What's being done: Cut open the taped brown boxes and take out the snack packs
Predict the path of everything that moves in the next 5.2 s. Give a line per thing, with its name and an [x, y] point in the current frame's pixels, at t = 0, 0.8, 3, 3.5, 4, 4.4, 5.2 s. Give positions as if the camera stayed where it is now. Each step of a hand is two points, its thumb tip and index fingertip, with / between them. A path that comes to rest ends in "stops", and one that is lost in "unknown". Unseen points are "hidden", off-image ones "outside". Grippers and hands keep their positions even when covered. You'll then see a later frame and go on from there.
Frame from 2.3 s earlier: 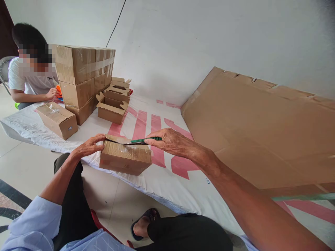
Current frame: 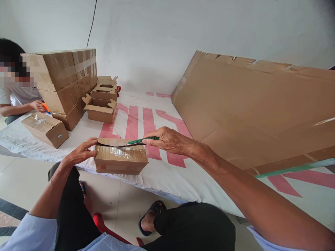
green utility knife: [145, 140] [170, 146] [179, 171] stops
left hand: [98, 153]/[107, 145] [98, 154]/[103, 136] [89, 143]/[93, 130] [104, 151]/[101, 146] [105, 153]/[101, 148] [108, 157]/[102, 144] [109, 164]/[103, 141]
right hand: [143, 141]/[142, 145] [172, 144]/[170, 149] [128, 154]/[126, 140] [128, 158]/[124, 143] [125, 147]/[123, 152] [138, 154]/[144, 154] [124, 158]/[124, 157]

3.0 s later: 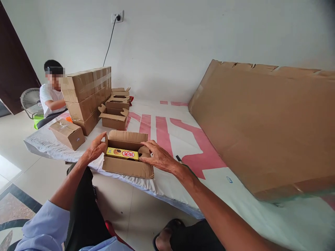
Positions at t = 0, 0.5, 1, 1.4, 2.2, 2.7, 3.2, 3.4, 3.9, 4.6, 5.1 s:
small brown cardboard box: [127, 155] [129, 155] [128, 155] [128, 155] [128, 155] [127, 157] [136, 162] stops
yellow snack box: [122, 153] [122, 153] [122, 153] [122, 153] [122, 154] [131, 141] [133, 128] [135, 120] [139, 126] [137, 129] [137, 130]
left hand: [104, 144]/[108, 133] [118, 152]/[115, 148] [119, 154]/[115, 150] [121, 158]/[116, 147] [122, 164]/[117, 143] [118, 150]/[114, 134] [118, 139]/[115, 124] [127, 139]/[124, 123] [123, 125]/[122, 114] [128, 137]/[129, 123] [129, 138]/[129, 124]
right hand: [141, 157]/[138, 144] [141, 160]/[137, 147] [137, 150]/[136, 155] [151, 158]/[156, 157] [137, 161]/[136, 159] [145, 139]/[144, 138] [150, 130]/[146, 132] [143, 134]/[138, 132] [152, 131]/[152, 130] [144, 137]/[143, 135] [144, 138]/[143, 137]

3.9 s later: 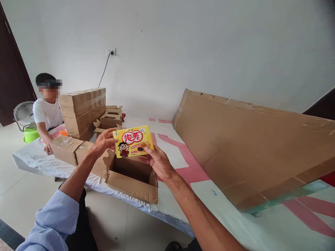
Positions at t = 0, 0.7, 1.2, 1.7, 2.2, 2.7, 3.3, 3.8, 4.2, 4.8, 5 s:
small brown cardboard box: [132, 176] [132, 176] [132, 176] [132, 176] [139, 174] [151, 154] [122, 142] [115, 139] [108, 138] stops
yellow snack box: [133, 142] [132, 144] [133, 144] [142, 140] [150, 136] [171, 135] [141, 141] [129, 141] [121, 140] [130, 134] [130, 134]
left hand: [119, 140]/[118, 130] [124, 152]/[124, 139] [124, 153]/[124, 139] [126, 162]/[124, 144] [125, 189]/[127, 182] [127, 159]/[128, 162] [104, 150]/[104, 152] [100, 148]/[101, 149] [97, 146]/[100, 147] [103, 148]/[104, 146] [105, 146]/[105, 144]
right hand: [145, 147]/[144, 145] [138, 153]/[136, 150] [138, 153]/[137, 152] [147, 150]/[146, 149] [155, 145]/[157, 146] [169, 147]/[174, 147] [136, 150]/[138, 148] [120, 146]/[120, 144] [117, 146]/[117, 143] [140, 166]/[138, 164] [145, 176]/[143, 177]

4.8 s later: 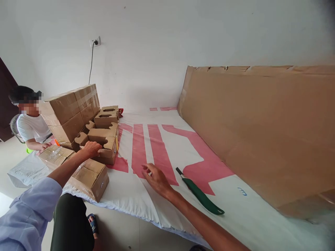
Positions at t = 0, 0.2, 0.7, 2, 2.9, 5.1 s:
small brown cardboard box: [99, 147] [101, 145] [102, 137] [107, 131] [100, 134] [100, 134]
small brown cardboard box: [89, 179] [89, 179] [89, 179] [89, 179] [109, 183] hidden
green utility knife: [200, 195] [200, 195] [200, 195] [200, 195] [200, 195] [154, 160]
left hand: [98, 156]/[99, 152] [100, 152]/[100, 149] [102, 143]/[101, 142] [97, 142]/[98, 133] [102, 168]/[103, 162] unknown
right hand: [142, 171]/[139, 168] [150, 182]/[147, 184] [150, 182]/[146, 184] [149, 184]/[147, 186] [147, 188]/[146, 181] [152, 165]/[154, 164]

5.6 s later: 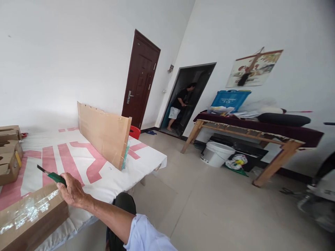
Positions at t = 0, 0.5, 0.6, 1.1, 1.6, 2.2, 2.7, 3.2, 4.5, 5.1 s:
small brown cardboard box: hidden [36, 224] [41, 223] [45, 225] [45, 227] [45, 227] [45, 227] [46, 226] [35, 226] [50, 222]
green utility knife: [58, 178] [60, 184] [62, 186] [65, 186] [40, 208] [35, 207] [32, 208] [29, 209] [62, 184] [50, 193]
right hand: [58, 185]/[58, 179] [62, 188]/[60, 189] [62, 191]/[60, 190] [65, 189]/[64, 187] [40, 207]/[45, 212] [36, 205]/[44, 212] [33, 205]/[42, 211] [31, 207]/[43, 211] [69, 181]/[75, 185] [52, 191]/[57, 196]

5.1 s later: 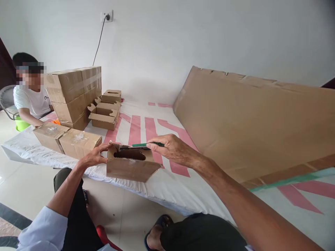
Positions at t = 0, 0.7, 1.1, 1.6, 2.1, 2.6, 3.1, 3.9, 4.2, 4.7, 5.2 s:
green utility knife: [148, 145] [173, 171] [176, 175] [184, 185] stops
white and red snack pouch: hidden hidden [138, 167] [138, 167] [138, 167] [138, 167] [138, 167] [138, 167] [130, 166] [141, 159] [143, 144]
left hand: [112, 162]/[116, 146] [113, 160]/[115, 143] [114, 169]/[112, 140] [112, 172]/[111, 140] [111, 173]/[110, 140] [111, 172]/[109, 141] [113, 174]/[116, 153] [115, 176]/[121, 161] [121, 182]/[120, 162] [116, 159]/[109, 146] [122, 140]/[121, 135]
right hand: [147, 144]/[148, 151] [169, 170]/[170, 170] [146, 164]/[147, 151] [141, 163]/[144, 150] [141, 162]/[144, 150] [157, 158]/[157, 152] [152, 161]/[144, 162] [138, 164]/[140, 167] [138, 165]/[139, 171] [145, 151]/[147, 158] [149, 126]/[151, 135]

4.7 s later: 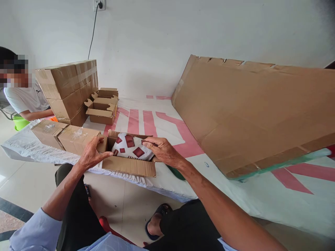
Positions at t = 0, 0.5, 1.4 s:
white and red snack pouch: [132, 148] [133, 132] [119, 145]
left hand: [114, 153]/[107, 140] [118, 134]/[118, 129] [120, 116]/[121, 114]
right hand: [142, 143]/[144, 150] [144, 118]/[147, 127] [137, 125]/[136, 125]

